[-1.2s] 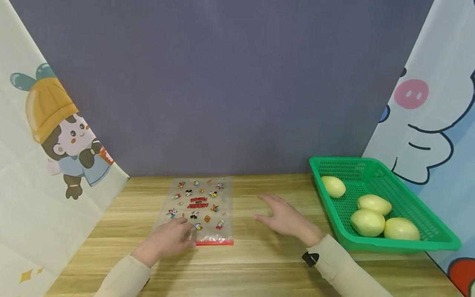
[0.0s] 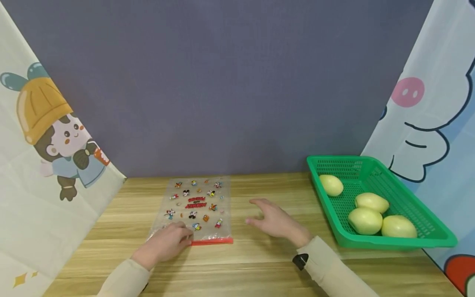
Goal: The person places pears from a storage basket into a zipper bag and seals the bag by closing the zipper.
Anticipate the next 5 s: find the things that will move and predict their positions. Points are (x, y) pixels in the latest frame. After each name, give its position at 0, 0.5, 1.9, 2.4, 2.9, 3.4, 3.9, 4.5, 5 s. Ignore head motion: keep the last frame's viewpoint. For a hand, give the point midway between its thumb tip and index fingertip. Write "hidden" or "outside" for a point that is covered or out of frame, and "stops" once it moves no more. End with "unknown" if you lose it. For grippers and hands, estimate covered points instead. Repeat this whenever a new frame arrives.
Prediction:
clear zipper bag with red zip and cartoon prints: (194, 210) (195, 209) (201, 207) (204, 207) (203, 208) (208, 210) (207, 210) (209, 208) (213, 213)
left hand: (192, 243) (194, 242) (203, 229) (208, 228) (211, 229) (218, 229) (225, 228) (230, 220) (230, 210)
right hand: (249, 211) (247, 214) (242, 224) (241, 223) (240, 218) (236, 222) (236, 221) (235, 219) (239, 222)

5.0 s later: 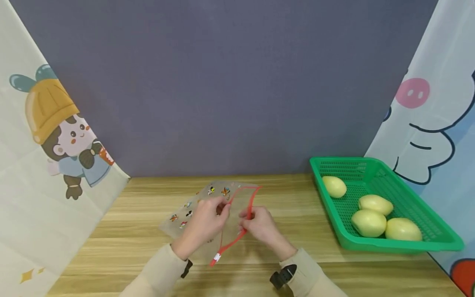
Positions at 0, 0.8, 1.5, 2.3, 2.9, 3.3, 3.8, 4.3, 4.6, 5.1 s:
clear zipper bag with red zip and cartoon prints: (215, 213) (222, 210) (223, 208) (227, 207) (230, 205) (232, 203) stops
left hand: (232, 210) (214, 193) (204, 188) (205, 193) (209, 192) (214, 192) (217, 189) stops
right hand: (241, 222) (251, 224) (260, 215) (269, 201) (269, 200) (269, 199) (272, 201) (283, 198) (294, 197) (309, 192)

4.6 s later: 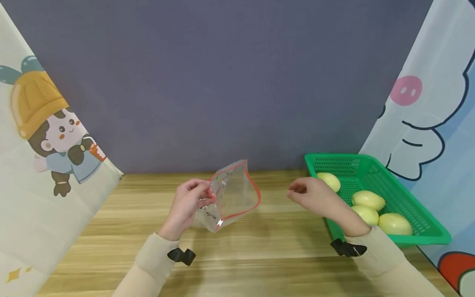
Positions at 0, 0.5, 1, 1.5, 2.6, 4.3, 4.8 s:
yellow pear: (365, 216) (365, 216) (365, 216) (365, 216) (365, 216) hidden (354, 216)
right hand: (289, 193) (304, 189) (319, 186) (331, 186) (348, 197) unknown

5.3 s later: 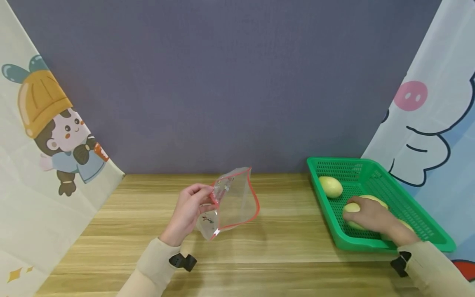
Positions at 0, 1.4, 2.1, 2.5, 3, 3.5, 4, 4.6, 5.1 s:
yellow pear: (357, 215) (342, 197) (332, 194) (323, 192) (312, 191) (301, 194) (288, 195) (275, 194) (263, 196)
right hand: (350, 210) (336, 189) (327, 186) (318, 184) (306, 185) (295, 188) (281, 191) (268, 192) (256, 195)

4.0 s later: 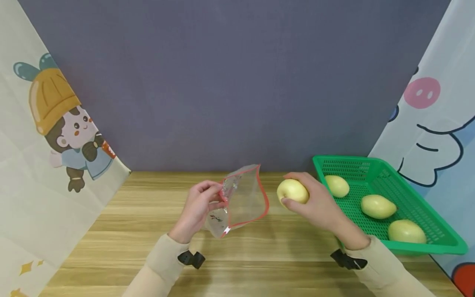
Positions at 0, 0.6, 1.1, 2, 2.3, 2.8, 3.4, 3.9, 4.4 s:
yellow pear: (292, 194) (280, 193) (268, 194) (252, 203) (250, 205) (251, 205) hidden hidden hidden
right hand: (286, 190) (272, 191) (260, 193) (244, 204) (241, 206) (242, 206) (248, 204) (256, 200) (259, 197)

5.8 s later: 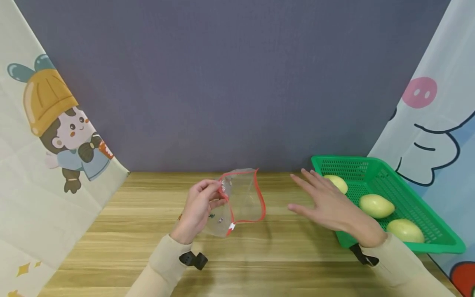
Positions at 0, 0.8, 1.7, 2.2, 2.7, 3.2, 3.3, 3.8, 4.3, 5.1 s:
right hand: (294, 191) (311, 190) (330, 195) (340, 197) (352, 197) (365, 197) (368, 197) (377, 200) (385, 206) (385, 217)

